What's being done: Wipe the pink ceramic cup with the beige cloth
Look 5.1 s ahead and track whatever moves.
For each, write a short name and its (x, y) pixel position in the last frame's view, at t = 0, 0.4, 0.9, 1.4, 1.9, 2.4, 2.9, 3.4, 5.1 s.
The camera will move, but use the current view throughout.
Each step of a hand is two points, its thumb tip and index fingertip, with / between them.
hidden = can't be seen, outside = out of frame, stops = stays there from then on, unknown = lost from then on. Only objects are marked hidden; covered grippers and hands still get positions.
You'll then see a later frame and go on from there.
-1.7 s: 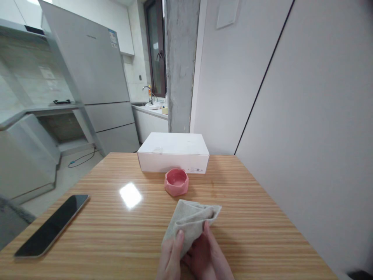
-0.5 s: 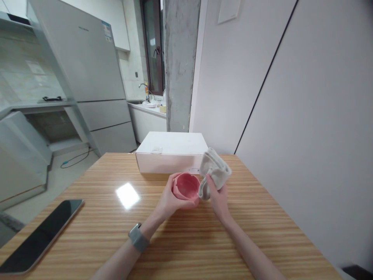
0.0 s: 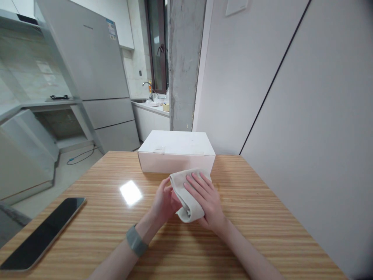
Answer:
pink ceramic cup: (175, 198) (178, 195) (182, 190) (185, 190) (186, 190) (188, 190) (188, 188) (188, 186) (181, 189)
beige cloth: (189, 193) (180, 206) (191, 194) (197, 191) (200, 187) (204, 189) (196, 195) (203, 192) (196, 196)
left hand: (172, 177)/(186, 180) (174, 180)/(185, 186) (180, 182)/(194, 184) (183, 185)/(190, 186) (181, 183)/(190, 184) (188, 190)/(192, 186) unknown
right hand: (192, 210)/(183, 186) (182, 223)/(173, 197) (184, 200)/(178, 193) (190, 194)/(185, 198) (190, 191)/(186, 197) (198, 187)/(190, 190) (194, 191)/(190, 201) (202, 181)/(196, 178) (185, 203)/(181, 200)

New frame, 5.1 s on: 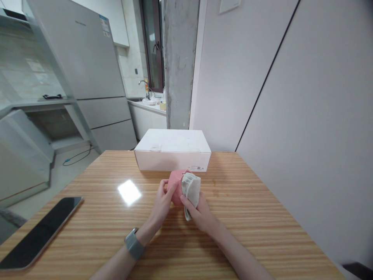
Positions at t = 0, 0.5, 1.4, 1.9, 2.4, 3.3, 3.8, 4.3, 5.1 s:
pink ceramic cup: (177, 185) (184, 182) (179, 185) (182, 181) (181, 184) (169, 180) (180, 197) (179, 195) (188, 201)
beige cloth: (191, 191) (201, 186) (193, 190) (183, 197) (194, 189) (206, 174) (198, 179) (195, 185) (201, 179)
left hand: (176, 181)/(175, 183) (188, 193)/(183, 176) (179, 183)/(186, 177) (173, 178)/(184, 180) (181, 184)/(188, 181) (155, 170)/(166, 169) (172, 179)/(183, 183) (170, 177)/(180, 178) (177, 183)/(189, 192)
right hand: (181, 198)/(177, 195) (197, 179)/(192, 177) (185, 191)/(181, 192) (178, 206)/(173, 203) (186, 190)/(182, 193) (211, 171)/(209, 167) (196, 181)/(187, 185) (192, 183)/(189, 182) (199, 177)/(195, 183)

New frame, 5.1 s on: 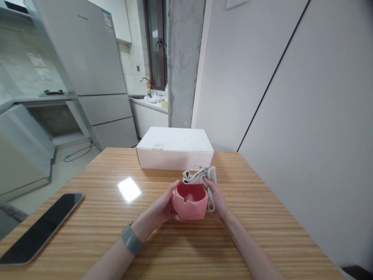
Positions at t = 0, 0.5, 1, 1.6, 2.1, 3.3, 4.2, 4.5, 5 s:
pink ceramic cup: (190, 201) (188, 188) (189, 197) (187, 191) (189, 194) (187, 189) (182, 184) (185, 184) (185, 186)
beige cloth: (203, 179) (205, 184) (206, 183) (206, 181) (205, 179) (205, 181) (202, 192) (201, 199) (205, 185)
left hand: (179, 182)/(191, 191) (181, 182)/(189, 182) (178, 180)/(190, 186) (176, 177)/(187, 180) (177, 178)/(192, 183) (183, 186)/(183, 176) (187, 196)/(173, 170) (197, 203)/(176, 169) (196, 202)/(171, 168)
right hand: (202, 177)/(198, 182) (204, 183)/(202, 177) (205, 178)/(196, 178) (204, 177)/(199, 172) (203, 176)/(195, 175) (205, 179)/(199, 175) (201, 175)/(191, 174) (199, 177)/(187, 175) (208, 174)/(198, 170)

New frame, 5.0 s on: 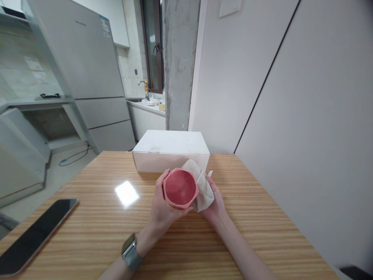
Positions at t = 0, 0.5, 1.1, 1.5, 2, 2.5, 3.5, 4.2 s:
pink ceramic cup: (180, 189) (182, 191) (181, 191) (184, 192) (182, 190) (180, 189) (185, 194) (176, 185)
beige cloth: (200, 187) (201, 193) (201, 193) (201, 204) (201, 202) (200, 203) hidden (198, 198)
left hand: (191, 205)/(167, 171) (193, 208)/(172, 173) (191, 206)/(170, 173) (194, 210)/(172, 174) (193, 208)/(170, 172) (189, 204)/(168, 171) (193, 213)/(174, 176) (185, 199)/(165, 172)
right hand: (204, 176)/(194, 173) (203, 176)/(188, 174) (204, 176)/(190, 176) (193, 183)/(183, 180) (194, 182)/(188, 177) (192, 180)/(182, 177) unknown

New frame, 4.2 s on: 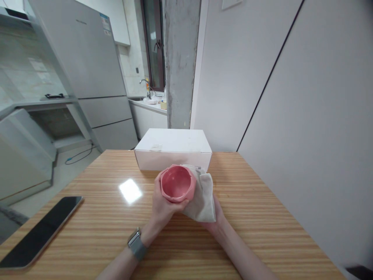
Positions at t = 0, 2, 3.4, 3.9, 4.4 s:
pink ceramic cup: (178, 184) hidden (233, 186) stops
beige cloth: (200, 196) (254, 237) (265, 238) stops
right hand: (199, 178)/(185, 175) (271, 225)/(263, 204) (191, 228)/(190, 237) (185, 234)/(184, 242) (185, 235)/(184, 244)

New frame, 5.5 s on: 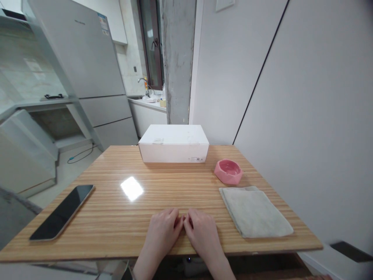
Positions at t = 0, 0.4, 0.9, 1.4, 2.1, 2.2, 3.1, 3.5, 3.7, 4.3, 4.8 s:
pink ceramic cup: (228, 172) (228, 172) (228, 172) (228, 172) (231, 171) (225, 171) (143, 168) stops
beige cloth: (254, 212) (254, 212) (254, 212) (254, 212) (254, 212) (254, 212) (254, 212) (254, 211) (234, 213) (126, 220) (116, 220)
left hand: (179, 217)/(177, 224) (178, 216)/(177, 224) (178, 215)/(177, 223) (177, 213)/(178, 221) (241, 180)/(224, 160) (234, 180)/(218, 157) (151, 171)/(135, 160) (168, 180)/(163, 169) (198, 204)/(197, 192) (112, 215)/(116, 203) (162, 207)/(164, 208)
right hand: (190, 217)/(188, 224) (190, 217)/(188, 224) (190, 216)/(188, 224) (191, 217)/(188, 225) (192, 220)/(188, 220) (191, 218)/(187, 221) (228, 223)/(230, 215) (240, 224)/(238, 218) (218, 223)/(213, 218) (219, 232)/(215, 225) (206, 209)/(205, 215)

